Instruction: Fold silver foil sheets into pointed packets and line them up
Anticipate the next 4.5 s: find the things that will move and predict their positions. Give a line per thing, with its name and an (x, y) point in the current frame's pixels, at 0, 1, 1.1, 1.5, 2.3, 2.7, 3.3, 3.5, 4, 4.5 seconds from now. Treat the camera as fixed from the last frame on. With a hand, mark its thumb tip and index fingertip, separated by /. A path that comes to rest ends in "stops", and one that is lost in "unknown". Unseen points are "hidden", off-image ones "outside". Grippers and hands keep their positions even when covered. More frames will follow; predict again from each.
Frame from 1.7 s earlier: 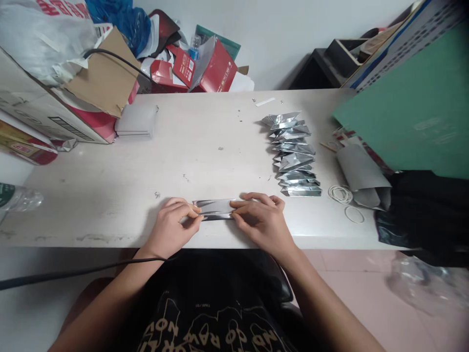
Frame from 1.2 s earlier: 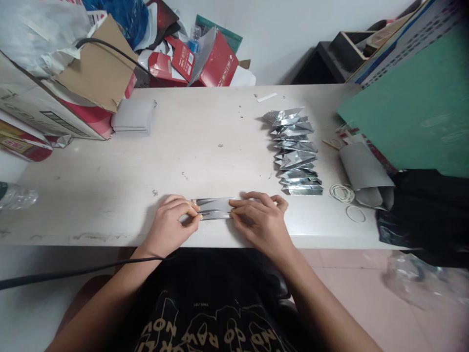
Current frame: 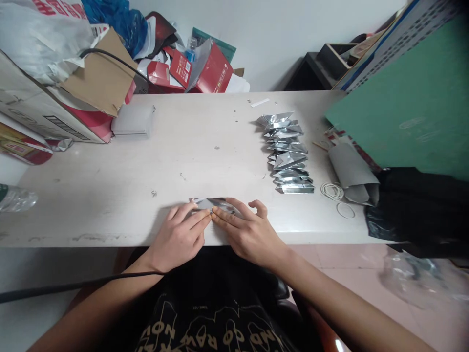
left hand: (199, 225)/(217, 218) (198, 222)/(200, 221) (200, 221)/(202, 215) (202, 212)/(213, 205) (203, 219)/(211, 216) (205, 221)/(218, 213) (213, 230)/(218, 206) (210, 230)/(214, 204) (199, 228)/(213, 215) (218, 237)/(222, 219)
right hand: (229, 228)/(205, 215) (230, 212)/(224, 207) (229, 212)/(223, 204) (236, 218)/(220, 213) (238, 200)/(228, 201) (229, 218)/(223, 209) (214, 240)/(210, 207) (223, 237)/(217, 207) (236, 234)/(229, 207) (224, 241)/(214, 215)

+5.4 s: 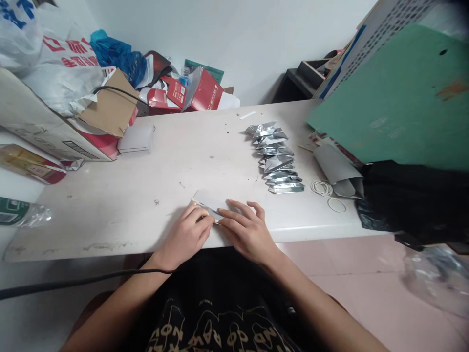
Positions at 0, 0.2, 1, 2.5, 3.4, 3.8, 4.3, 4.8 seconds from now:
left hand: (211, 222)/(216, 226) (213, 219)/(216, 222) (216, 218)/(219, 218) (214, 216)/(219, 217) (210, 213)/(209, 220) stops
right hand: (223, 223)/(217, 223) (223, 219)/(218, 220) (223, 218)/(222, 218) (224, 214)/(225, 217) (225, 227)/(215, 213) (222, 230)/(218, 215) (222, 231)/(218, 214) (226, 232)/(220, 214)

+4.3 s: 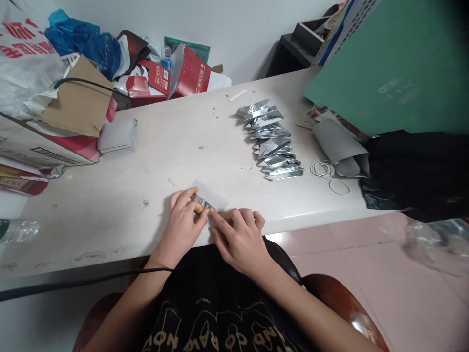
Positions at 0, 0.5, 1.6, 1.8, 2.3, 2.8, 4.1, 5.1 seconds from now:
silver foil sheet: (209, 199) (209, 200) (201, 205) (199, 197) (197, 197) (196, 202) (203, 215) (206, 208)
left hand: (203, 209)/(201, 217) (203, 209)/(201, 218) (196, 232)/(208, 219) (219, 236)/(220, 213) (216, 235)/(213, 207) (197, 241)/(199, 219) (204, 232)/(210, 233) (200, 227)/(211, 225)
right hand: (216, 228)/(210, 210) (220, 228)/(212, 209) (224, 228)/(217, 209) (225, 210)/(216, 195) (217, 204)/(210, 199) (218, 210)/(209, 203) (216, 243)/(207, 213) (221, 214)/(211, 207)

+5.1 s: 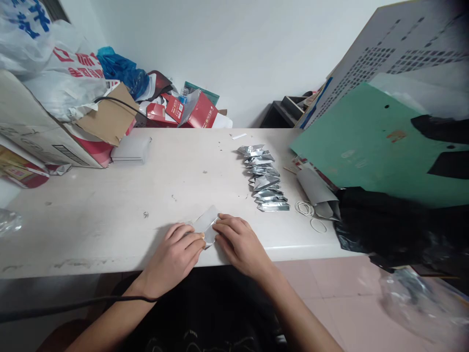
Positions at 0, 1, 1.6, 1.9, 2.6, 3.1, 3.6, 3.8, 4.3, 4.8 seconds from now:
left hand: (199, 244)/(208, 245) (193, 237)/(203, 238) (193, 233)/(194, 235) (193, 230)/(191, 235) (195, 240)/(202, 238) (191, 236)/(192, 239) (189, 234)/(189, 239) (189, 233)/(188, 240) (191, 233)/(188, 239) (190, 224)/(188, 229)
right hand: (219, 235)/(210, 227) (214, 231)/(209, 210) (210, 236)/(209, 230) (215, 233)/(209, 230) (215, 234)/(209, 223) (212, 235)/(209, 227) (207, 236)/(203, 231) (211, 238)/(199, 228) (217, 247)/(198, 236) (196, 256)/(197, 229)

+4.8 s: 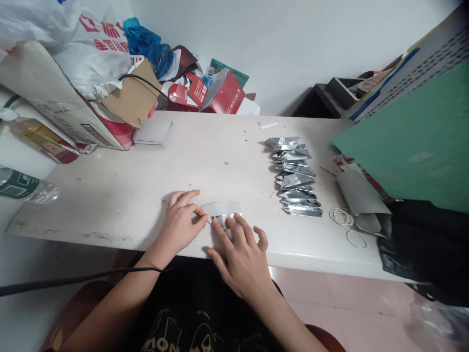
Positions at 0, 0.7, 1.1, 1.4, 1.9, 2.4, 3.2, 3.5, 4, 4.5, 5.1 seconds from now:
silver foil sheet: (222, 212) (221, 211) (220, 210) (220, 212) (220, 212) (220, 214) (216, 235) (217, 242) (216, 237) (218, 225) (216, 222)
left hand: (205, 214)/(203, 219) (210, 242)/(219, 221) (208, 241)/(214, 222) (206, 238)/(213, 223) (200, 237)/(207, 220) (195, 225)/(199, 212) (208, 244)/(209, 227) (204, 258)/(217, 244) (196, 246)/(210, 245) (204, 234)/(210, 233) (203, 229)/(207, 231)
right hand: (210, 247)/(212, 221) (213, 245)/(213, 221) (209, 249)/(212, 221) (211, 252)/(212, 224) (214, 251)/(213, 224) (216, 253)/(217, 230) (225, 262)/(221, 234) (227, 258)/(219, 239) (236, 250)/(221, 240) (233, 236)/(223, 232) (232, 234)/(222, 231)

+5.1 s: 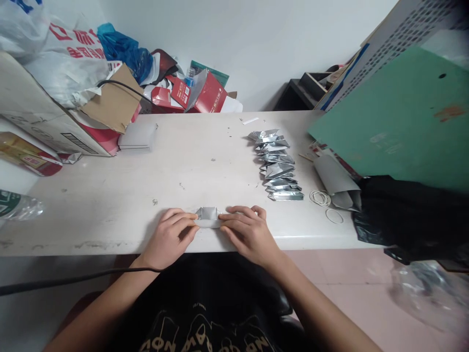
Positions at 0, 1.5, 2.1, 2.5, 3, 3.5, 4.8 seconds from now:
left hand: (197, 225)/(200, 227) (197, 221)/(193, 226) (193, 228)/(207, 225) (195, 236)/(206, 227) (190, 233)/(202, 227) (192, 238)/(204, 226) (202, 246)/(208, 227)
right hand: (225, 226)/(215, 225) (221, 220)/(221, 225) (224, 223)/(206, 223) (225, 226)/(208, 224) (231, 229)/(212, 227) (224, 235)/(210, 225) (217, 248)/(206, 225)

